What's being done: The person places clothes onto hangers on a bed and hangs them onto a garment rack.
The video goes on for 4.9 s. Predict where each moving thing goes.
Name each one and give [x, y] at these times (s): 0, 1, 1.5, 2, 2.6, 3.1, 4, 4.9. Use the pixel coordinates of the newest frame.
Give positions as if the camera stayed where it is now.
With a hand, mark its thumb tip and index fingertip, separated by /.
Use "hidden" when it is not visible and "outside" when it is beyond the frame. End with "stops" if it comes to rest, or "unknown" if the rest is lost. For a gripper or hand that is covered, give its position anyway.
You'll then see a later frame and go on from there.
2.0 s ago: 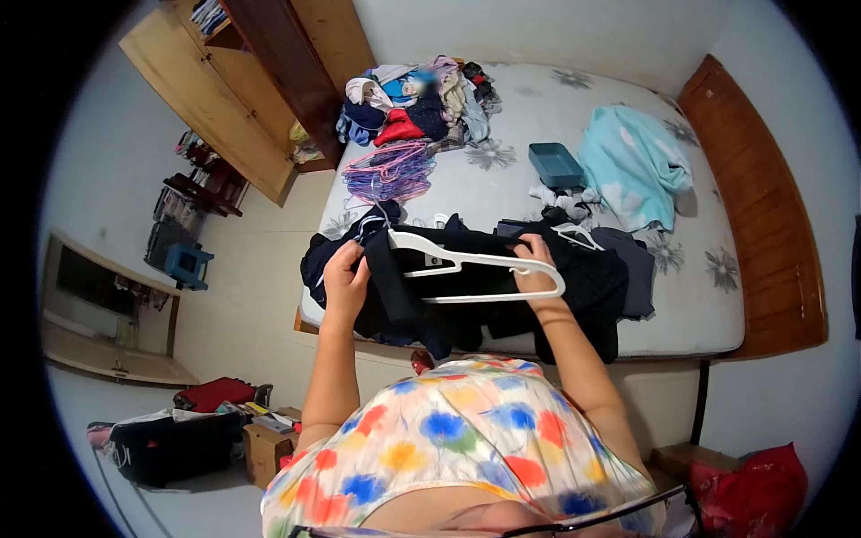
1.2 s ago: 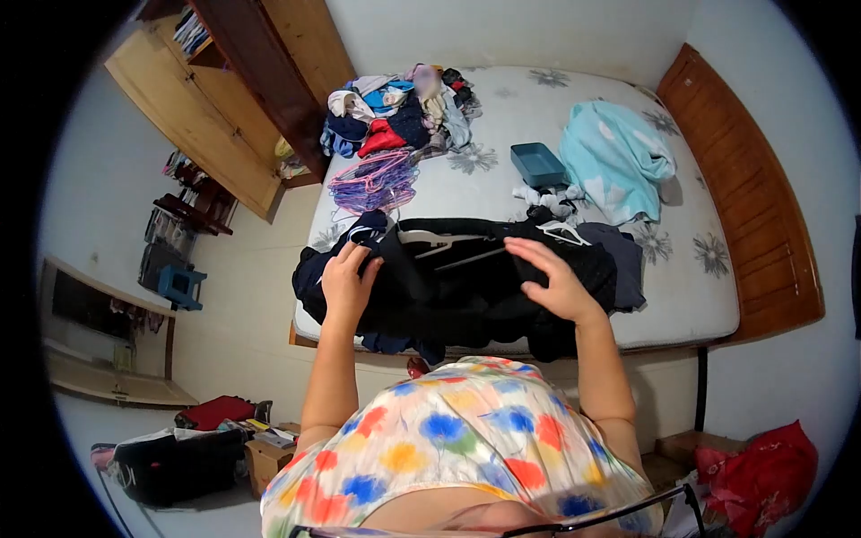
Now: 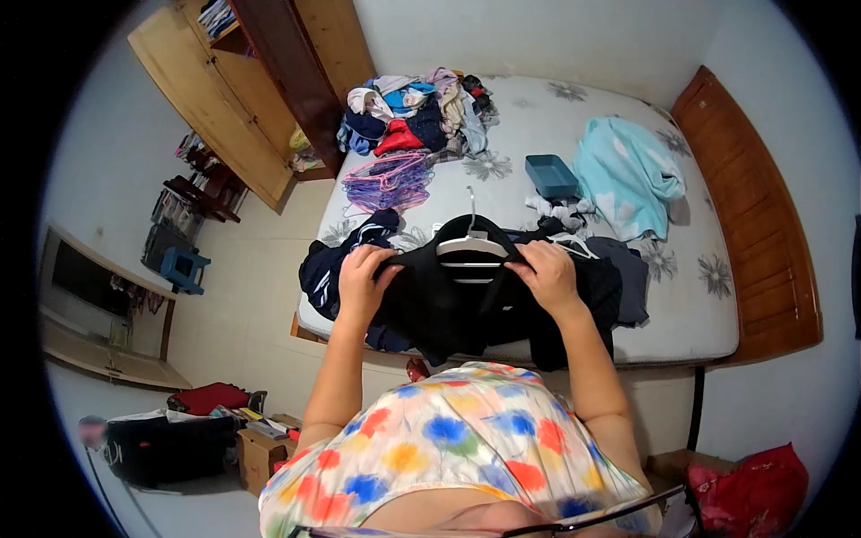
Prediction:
black collared shirt: [457, 299] [464, 299] [539, 306] [589, 345] [554, 306] [544, 304] [554, 298] [554, 298]
white plastic hanger: [471, 252] [499, 251] [604, 275] [645, 322] [587, 265] [571, 257] [575, 248] [575, 248]
navy blue garment: [386, 336] [386, 336] [386, 336] [386, 336] [386, 336] [386, 336] [420, 251] [398, 278]
left hand: [400, 268]/[391, 255] [399, 244]/[387, 217] [462, 297]/[467, 280] [510, 327]/[517, 327] [497, 282]/[490, 284] [494, 292]/[494, 291] [418, 300]/[413, 298] [383, 297]/[382, 294]
right hand: [510, 266]/[519, 249] [534, 267]/[544, 253] [633, 298]/[646, 288] [666, 343]/[675, 340] [608, 269]/[612, 270] [591, 255]/[597, 257] [469, 269]/[477, 257] [427, 281]/[428, 283]

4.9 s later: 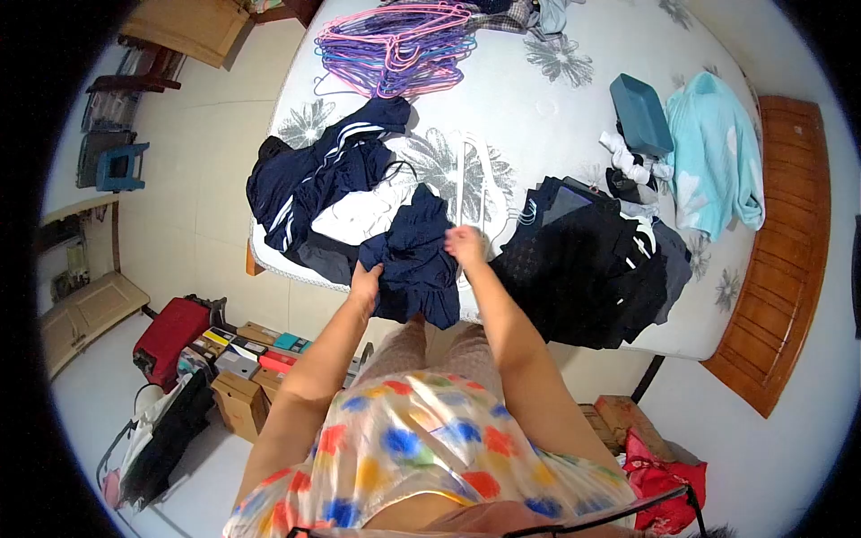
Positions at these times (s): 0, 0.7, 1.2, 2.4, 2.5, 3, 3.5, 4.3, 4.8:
white plastic hanger: [484, 195] [489, 219] [436, 282] [465, 302] [463, 284] [445, 292] [529, 312] [746, 431] [776, 465]
white T-shirt: [363, 213] [363, 213] [363, 213] [357, 211] [354, 217] [383, 306] [446, 357] [594, 453] [628, 440]
left hand: [382, 263]/[378, 250] [380, 257]/[377, 247] [325, 235]/[340, 230] [355, 220]/[353, 220] [356, 232]/[356, 224] [431, 371]/[439, 353] [411, 364]/[399, 340] [518, 411]/[510, 414] [557, 389]/[566, 365]
right hand: [446, 230]/[447, 233] [491, 239]/[496, 246] [492, 308]/[494, 317] [501, 315]/[501, 308] [492, 311]/[494, 303] [430, 314]/[446, 303] [520, 362]/[529, 349] [681, 509]/[704, 506] [703, 536]/[719, 533]

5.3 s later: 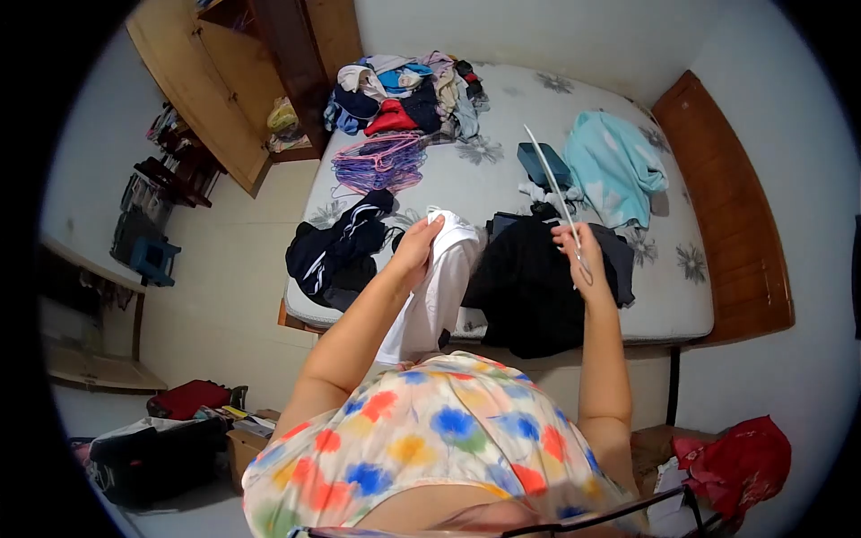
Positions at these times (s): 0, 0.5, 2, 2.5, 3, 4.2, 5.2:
white plastic hanger: [558, 202] [466, 192] [478, 199] [494, 225] [468, 287] [422, 264] [426, 270]
white T-shirt: [433, 282] [439, 260] [433, 293] [420, 289] [398, 298] [416, 300] [420, 298]
left hand: [442, 217]/[454, 220] [426, 233]/[440, 239] [386, 253]/[382, 248] [371, 237]/[377, 245] [363, 222]/[369, 237] [399, 251]/[390, 243] [403, 267]/[385, 263]
right hand: [565, 232]/[561, 233] [464, 258]/[468, 242] [485, 233]/[490, 231] [500, 234]/[498, 241] [504, 284]/[499, 289] [445, 272]/[440, 268] [459, 260]/[450, 239]

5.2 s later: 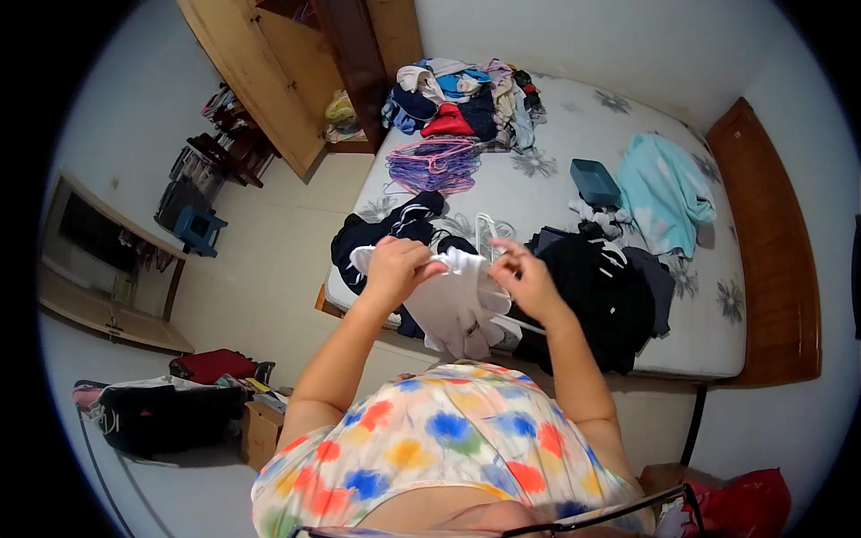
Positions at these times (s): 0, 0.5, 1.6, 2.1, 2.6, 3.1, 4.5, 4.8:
white plastic hanger: [464, 276] [454, 268] [431, 255] [425, 248] [422, 253] [413, 254] [494, 243] [613, 290]
white T-shirt: [455, 303] [414, 291] [430, 288] [430, 288] [419, 289] [412, 290] [448, 283] [526, 306]
left hand: [442, 270]/[425, 264] [383, 246]/[369, 249] [369, 245]/[347, 243] [390, 250]/[371, 244] [379, 252]/[362, 252] [380, 254]/[367, 251] [403, 240]/[399, 217] [480, 288]/[486, 279]
right hand: [497, 270]/[491, 248] [493, 278]/[490, 271] [529, 314]/[508, 280] [511, 296]/[503, 251] [500, 262]/[495, 248] [463, 259]/[464, 248] [550, 259]/[567, 261] [648, 314]/[659, 325]

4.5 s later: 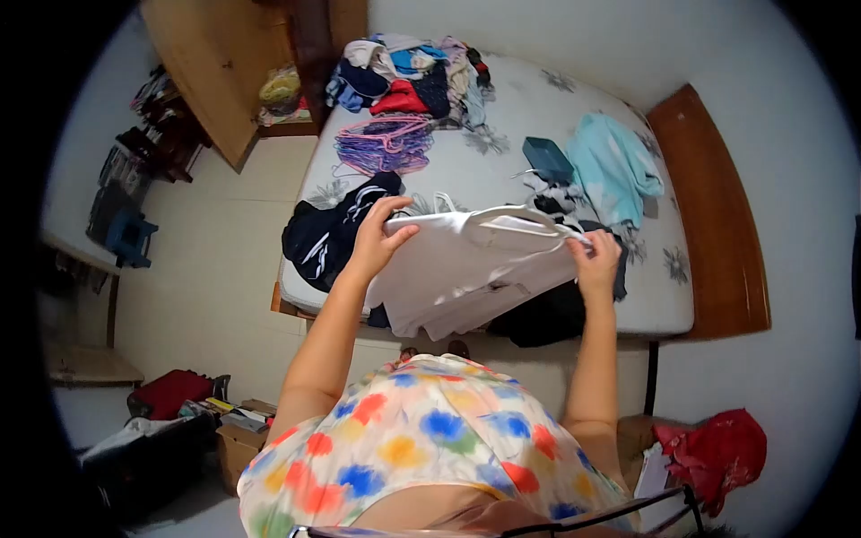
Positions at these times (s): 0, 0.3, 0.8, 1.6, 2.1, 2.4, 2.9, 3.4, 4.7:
black collared shirt: [541, 317] [541, 317] [541, 317] [541, 317] [541, 317] [541, 317] [568, 206] [573, 265] [246, 341]
white plastic hanger: [571, 230] [571, 230] [571, 230] [571, 230] [571, 230] [566, 225] [576, 232] [536, 257] [155, 448]
white plastic hanger: [518, 229] [612, 265] [625, 279] [571, 233] [567, 232] [564, 232] [575, 240] [540, 268] [166, 452]
white T-shirt: [471, 272] [532, 286] [575, 305] [563, 263] [560, 260] [555, 260] [565, 267] [532, 310] [199, 445]
white plastic hanger: hidden hidden [568, 222] [568, 222] [568, 222] [565, 221] [573, 226] [531, 255] [149, 460]
left hand: [417, 228]/[408, 203] [479, 272]/[480, 262] [509, 292]/[507, 295] [529, 253]/[529, 253] [525, 256]/[524, 256] [526, 259]/[526, 259] [516, 275]/[516, 273] [442, 343]/[435, 342] [186, 460]/[177, 457]
right hand: [568, 242]/[582, 243] [647, 285]/[655, 294] [649, 301]/[657, 308] [590, 245]/[595, 252] [571, 235]/[582, 225] [570, 236]/[575, 232] [584, 240]/[584, 237] [555, 268]/[550, 258] [171, 440]/[164, 433]

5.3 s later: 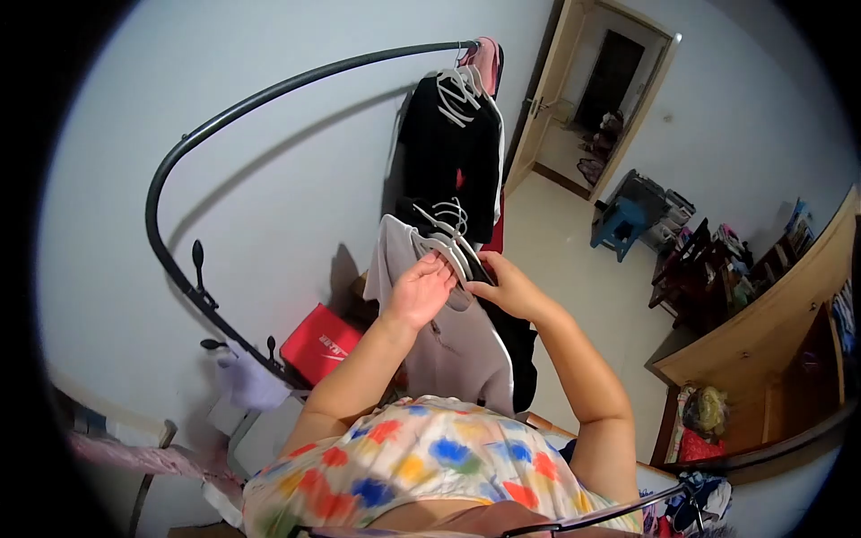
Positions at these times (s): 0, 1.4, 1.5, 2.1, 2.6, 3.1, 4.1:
black collared shirt: [509, 336] [476, 233] [476, 235] [474, 242] [479, 230] [459, 189] [461, 145]
white plastic hanger: [452, 245] [418, 164] [416, 162] [415, 165] [410, 157] [433, 127] [450, 75]
white plastic hanger: [444, 257] [415, 177] [414, 175] [413, 176] [409, 169] stops
white T-shirt: [444, 330] [437, 232] [438, 232] [435, 231] [436, 231] [435, 233] [430, 226]
black textured top: [478, 269] [469, 134] [467, 139] [474, 140] [508, 108] stops
white plastic hanger: [451, 233] [462, 73] [465, 78] [468, 76] [474, 69] stops
left hand: [436, 262]/[449, 243] [406, 178]/[413, 163] [406, 177]/[412, 162] [401, 176]/[411, 161] [394, 170]/[409, 153] [391, 172]/[405, 154] [390, 166]/[402, 148]
right hand: [471, 286]/[476, 255] [480, 112]/[481, 106] [485, 117]/[486, 110] [496, 115]/[497, 104] [473, 216]/[464, 193] [495, 173]/[495, 169] [501, 149]/[505, 130]

